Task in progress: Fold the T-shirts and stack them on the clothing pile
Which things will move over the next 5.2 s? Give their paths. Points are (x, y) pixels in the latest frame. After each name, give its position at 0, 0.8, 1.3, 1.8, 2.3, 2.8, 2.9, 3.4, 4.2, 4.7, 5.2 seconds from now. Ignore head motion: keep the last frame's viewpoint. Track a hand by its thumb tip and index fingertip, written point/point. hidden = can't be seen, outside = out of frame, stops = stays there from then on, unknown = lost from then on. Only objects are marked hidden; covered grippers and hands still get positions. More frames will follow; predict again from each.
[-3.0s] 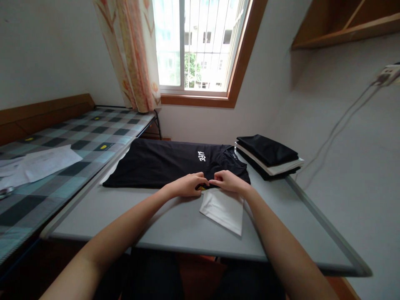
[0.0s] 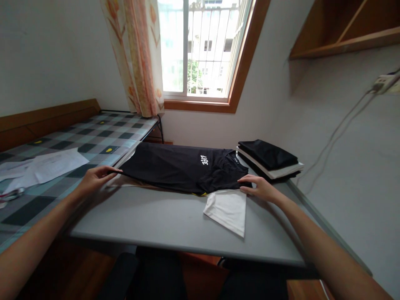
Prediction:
white T-shirt: (226, 209) (224, 228) (192, 205) stops
left hand: (120, 175)/(119, 173) (100, 184)/(100, 186) (130, 159)/(126, 158) (126, 161)/(128, 161) (129, 163)/(132, 162) (151, 164)/(152, 164) (155, 164)/(155, 164) (151, 162)/(149, 163) (166, 179)/(169, 168) (162, 175)/(163, 166) (147, 168)/(146, 161)
right hand: (241, 188)/(237, 184) (249, 194)/(249, 198) (235, 172)/(236, 175) (238, 172)/(237, 174) (241, 173)/(241, 174) (214, 166)/(213, 168) (203, 165)/(204, 167) (200, 166)/(201, 168) (238, 178)/(237, 171) (245, 180)/(250, 187) (245, 180)/(252, 188)

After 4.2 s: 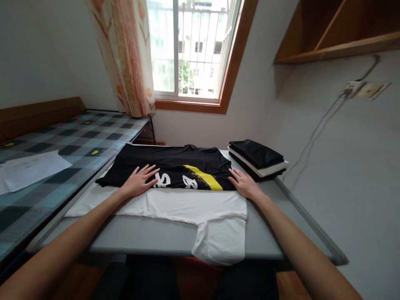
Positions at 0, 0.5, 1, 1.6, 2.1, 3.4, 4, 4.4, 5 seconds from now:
black printed T-shirt: (174, 167) (174, 167) (174, 167) (174, 167) (174, 167) (175, 169) (174, 172) (174, 173) (173, 178)
white T-shirt: (184, 207) (184, 207) (184, 207) (184, 207) (184, 207) (184, 207) (186, 213) (186, 214) (183, 226)
left hand: (157, 181)/(160, 169) (153, 177)/(154, 168) (138, 170)/(136, 163) (133, 168)/(131, 162) (153, 186)/(156, 173) (93, 193)/(100, 194) (99, 192)/(104, 192) (161, 175)/(162, 165) (162, 182)/(163, 170)
right hand: (230, 177)/(228, 170) (236, 179)/(241, 185) (237, 179)/(243, 186) (238, 179)/(243, 184) (238, 191)/(232, 186) (240, 186)/(236, 185) (236, 182)/(234, 183) (212, 180)/(210, 170) (216, 191)/(216, 180)

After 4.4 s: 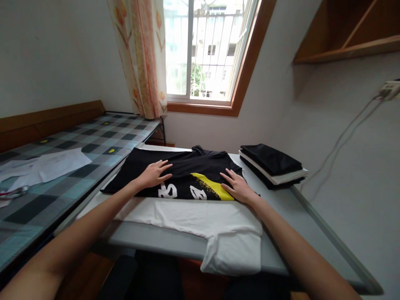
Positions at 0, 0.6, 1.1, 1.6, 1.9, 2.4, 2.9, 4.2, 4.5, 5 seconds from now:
black printed T-shirt: (183, 174) (182, 179) (184, 179) (184, 181) stops
white T-shirt: (194, 217) (190, 228) (190, 234) stops
left hand: (171, 176)/(172, 166) (171, 183)/(173, 171) (163, 156)/(165, 152) (154, 153)/(154, 152) (150, 151)/(150, 152) (176, 165)/(176, 158) (176, 164)/(176, 158) (203, 157)/(203, 156) (201, 158)/(202, 157) (201, 164)/(205, 159)
right hand: (222, 184)/(220, 174) (226, 196)/(225, 184) (217, 164)/(217, 160) (223, 156)/(226, 154) (224, 158)/(223, 159) (214, 151)/(213, 150) (215, 145)/(214, 143) (226, 166)/(228, 163) (228, 164)/(231, 158) (218, 167)/(217, 166)

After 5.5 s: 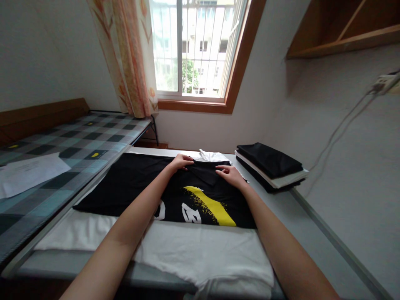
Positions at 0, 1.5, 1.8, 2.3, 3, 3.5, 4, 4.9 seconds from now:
black printed T-shirt: (176, 189) (175, 189) (175, 189) (175, 189) (175, 189) (175, 192) (175, 198) (175, 198)
left hand: (196, 163)/(194, 161) (209, 177)/(208, 168) (190, 164)/(189, 160) (150, 158)/(154, 156) (136, 159)/(138, 158) (112, 178)/(115, 177) (92, 185)/(100, 183) (158, 196)/(166, 192)
right hand: (216, 171)/(215, 169) (207, 176)/(207, 166) (214, 171)/(216, 165) (223, 167)/(223, 163) (228, 167)/(227, 165) (236, 175)/(232, 173) (234, 183)/(233, 182) (238, 183)/(236, 179)

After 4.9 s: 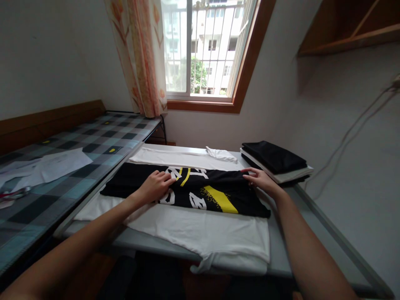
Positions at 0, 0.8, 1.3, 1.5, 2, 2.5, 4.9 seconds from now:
left hand: (169, 186)/(176, 182) (181, 189)/(190, 185) (124, 186)/(135, 181) (134, 182)/(137, 180) (140, 170)/(141, 167) (118, 178)/(112, 180) unknown
right hand: (241, 176)/(241, 174) (244, 186)/(246, 184) (226, 174)/(224, 169) (220, 179)/(218, 171) stops

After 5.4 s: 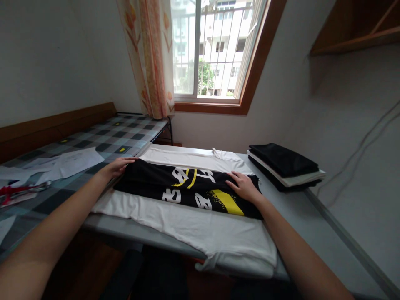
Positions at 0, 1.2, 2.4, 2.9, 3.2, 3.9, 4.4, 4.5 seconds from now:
left hand: (138, 163)/(139, 160) (148, 163)/(148, 159) (194, 178)/(194, 169) (189, 175)/(187, 165) (184, 170)/(181, 161) (142, 165)/(142, 162) (140, 170)/(141, 166) (139, 172)/(140, 168)
right hand: (227, 181)/(226, 174) (270, 162)/(263, 159) (235, 178)/(237, 172) (238, 178)/(240, 172) unknown

